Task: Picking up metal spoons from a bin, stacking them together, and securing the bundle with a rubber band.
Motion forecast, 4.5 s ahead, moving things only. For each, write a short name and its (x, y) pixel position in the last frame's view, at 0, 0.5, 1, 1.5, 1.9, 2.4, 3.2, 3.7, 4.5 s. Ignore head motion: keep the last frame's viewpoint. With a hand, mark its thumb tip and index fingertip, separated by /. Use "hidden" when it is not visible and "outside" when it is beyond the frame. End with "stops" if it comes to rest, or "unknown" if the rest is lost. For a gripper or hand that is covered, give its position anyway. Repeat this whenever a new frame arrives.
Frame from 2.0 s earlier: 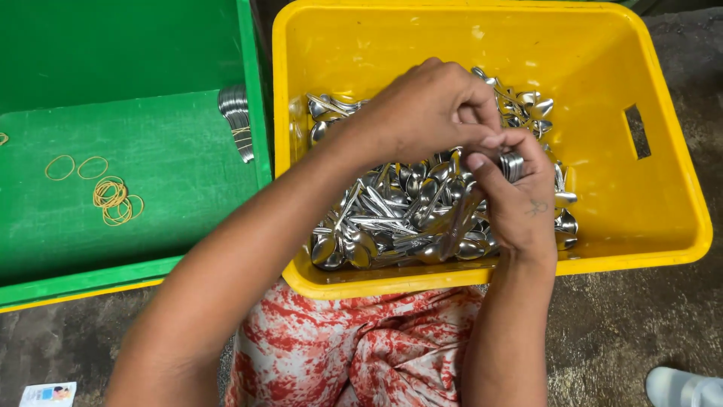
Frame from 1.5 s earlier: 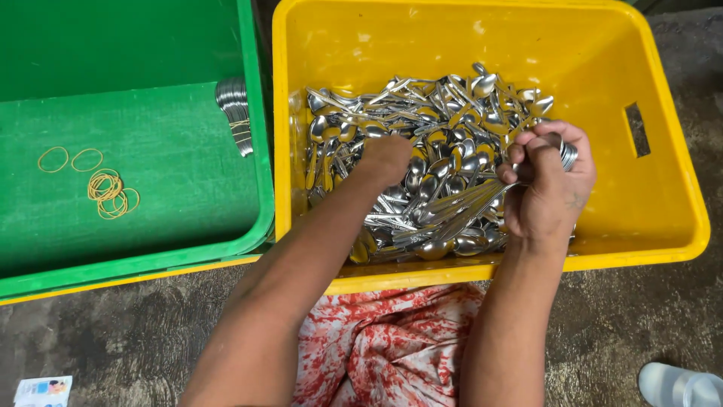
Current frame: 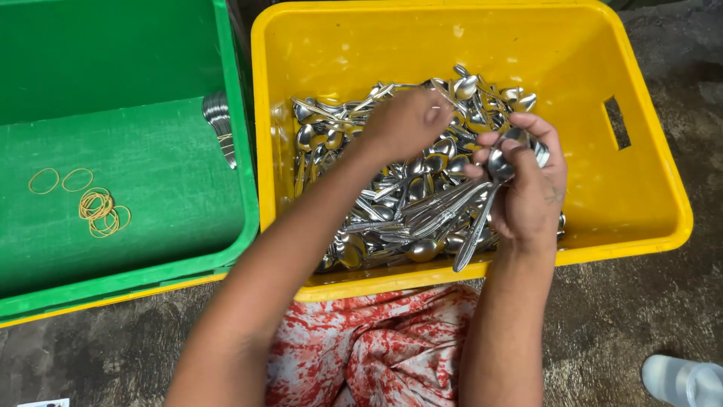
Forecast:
stack of metal spoons: (480, 192) (481, 186) (496, 187) (483, 186) (492, 189) (492, 190) (504, 187) (511, 177) (512, 175)
left hand: (446, 122)/(438, 124) (447, 118)/(442, 116) (422, 146)/(413, 137) (423, 105)/(416, 112) (413, 142)/(418, 137) (396, 138)/(401, 139) (464, 114)/(453, 114) (405, 145)/(407, 150) (382, 175)/(395, 151)
right hand: (510, 142)/(517, 118) (482, 146)/(509, 141) (513, 141)/(531, 119) (467, 146)/(496, 141) (506, 140)/(530, 111) (511, 128)/(518, 122) (544, 143)/(564, 120) (565, 129)/(568, 133) (553, 132)/(575, 129)

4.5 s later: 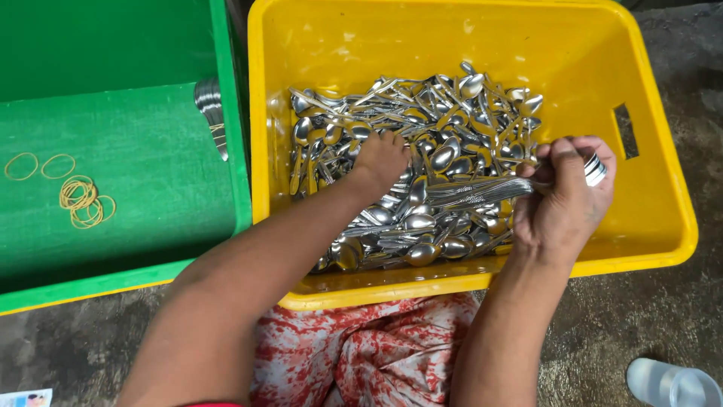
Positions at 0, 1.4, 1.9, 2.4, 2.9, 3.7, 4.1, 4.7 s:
stack of metal spoons: (517, 187) (498, 200) (495, 204) (493, 207) (462, 208) (494, 201) (487, 204) (485, 203)
left hand: (378, 175)/(393, 151) (395, 162)/(394, 161) (401, 187)/(396, 170) (395, 183)/(395, 165) (418, 126)/(420, 132) (409, 187)/(400, 177) (429, 162)/(416, 172) (444, 120)/(436, 137)
right hand: (563, 144)/(586, 142) (517, 150)/(536, 132) (521, 154)/(538, 139) (523, 154)/(541, 139) (426, 184)/(461, 159) (510, 170)/(541, 143) (495, 160)/(528, 148) (494, 164)/(538, 117)

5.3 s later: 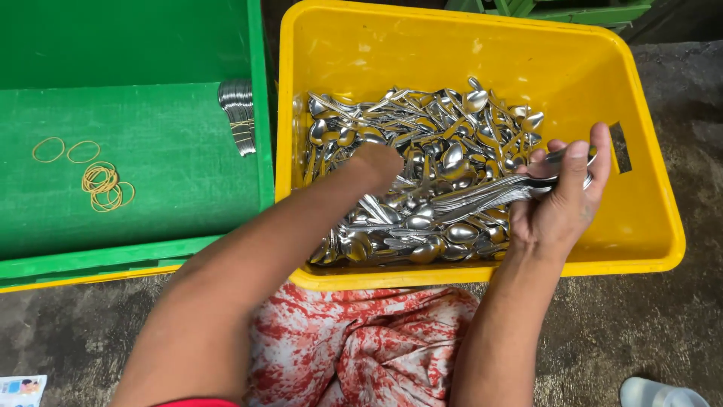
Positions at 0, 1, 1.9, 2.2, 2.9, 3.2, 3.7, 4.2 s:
stack of metal spoons: (508, 190) (506, 187) (492, 198) (525, 184) (512, 187) (504, 190) (529, 177) (494, 200)
left hand: (373, 178)/(373, 182) (358, 183)/(347, 175) (515, 132)/(506, 109) (437, 168)/(436, 153) (446, 126)/(439, 134) (518, 152)/(510, 151) (449, 151)/(457, 144) (473, 92)/(480, 83)
right hand: (580, 146)/(601, 131) (551, 154)/(569, 136) (520, 160)/(536, 138) (587, 153)/(599, 155) (558, 147)/(574, 141) (548, 148)/(559, 145) (604, 156)/(606, 156) (537, 155)/(536, 140)

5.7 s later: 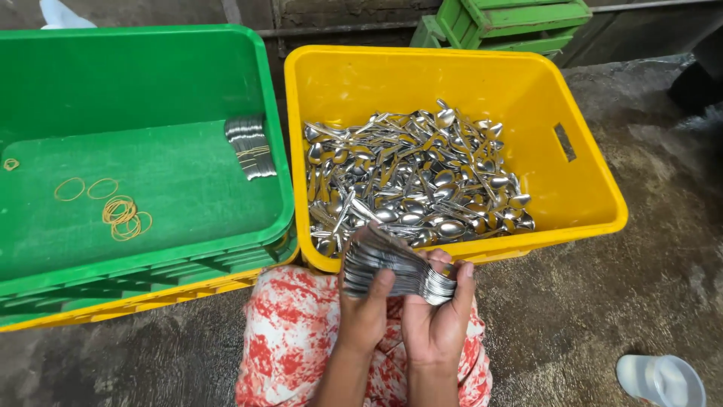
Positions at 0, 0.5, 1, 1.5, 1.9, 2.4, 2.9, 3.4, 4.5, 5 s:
stack of metal spoons: (398, 271) (368, 262) (365, 282) (355, 296) (340, 300) (361, 320) (368, 312) (357, 325) hidden hidden
left hand: (400, 276)/(380, 227) (383, 259)/(388, 241) (395, 284)/(392, 265) (369, 280)/(384, 267) (360, 284)/(369, 275) (381, 316)/(378, 308) (365, 308)/(370, 293) (367, 321)/(360, 317) (98, 150)/(101, 152) (82, 180)/(84, 184)
right hand: (471, 266)/(462, 263) (436, 272)/(423, 266) (416, 303)/(407, 299) (398, 323)/(403, 316) (380, 335)/(362, 308) (347, 349)/(336, 357) (359, 336)/(348, 347) (339, 370)/(333, 366) unknown

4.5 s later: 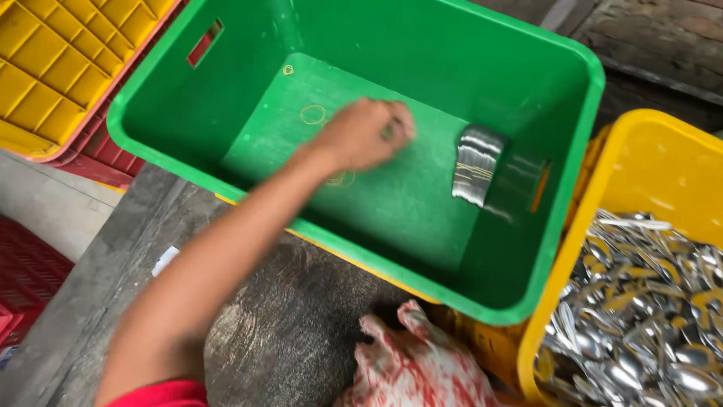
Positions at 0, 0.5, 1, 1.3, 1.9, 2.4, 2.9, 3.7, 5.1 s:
yellow rubber band: hidden hidden (398, 58) (472, 151) outside outside outside outside outside
left hand: (400, 142)/(399, 142) (337, 121)/(335, 123) (381, 85)/(371, 81) (614, 261)/(620, 266) outside outside outside outside outside

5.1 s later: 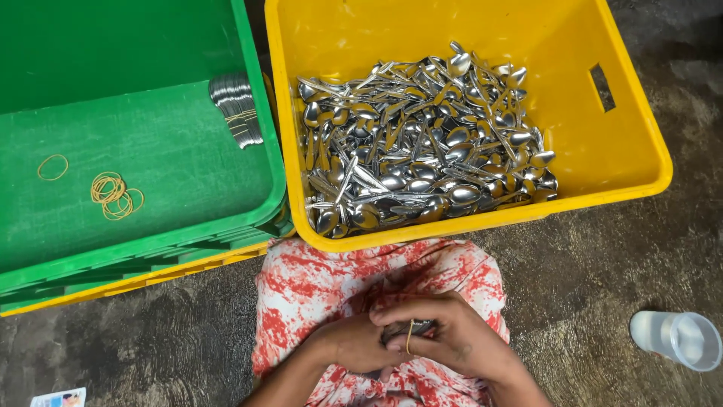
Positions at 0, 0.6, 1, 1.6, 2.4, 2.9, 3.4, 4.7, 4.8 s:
stack of metal spoons: (401, 333) (381, 355) (390, 351) (389, 332) (388, 303) (359, 306) (361, 288) (354, 305) (360, 300)
yellow rubber band: (409, 336) (406, 357) (432, 339) (411, 329) (380, 315) (393, 322) (462, 296) (369, 320) (403, 313)
left hand: (401, 355)/(388, 366) (389, 365)/(403, 363) (401, 362)/(381, 368) (396, 387)/(416, 359) (398, 326)/(404, 329) (364, 320)/(377, 297) (364, 302)/(377, 296) (336, 301)/(362, 310) (346, 304)/(371, 316)
right hand: (394, 352)/(380, 317) (385, 338)/(415, 336) (412, 346)/(408, 311) (404, 396)/(367, 368) (411, 331)/(401, 309) (447, 343)/(459, 354) (580, 323)/(589, 281) (478, 357)/(476, 358) (511, 325)/(498, 289)

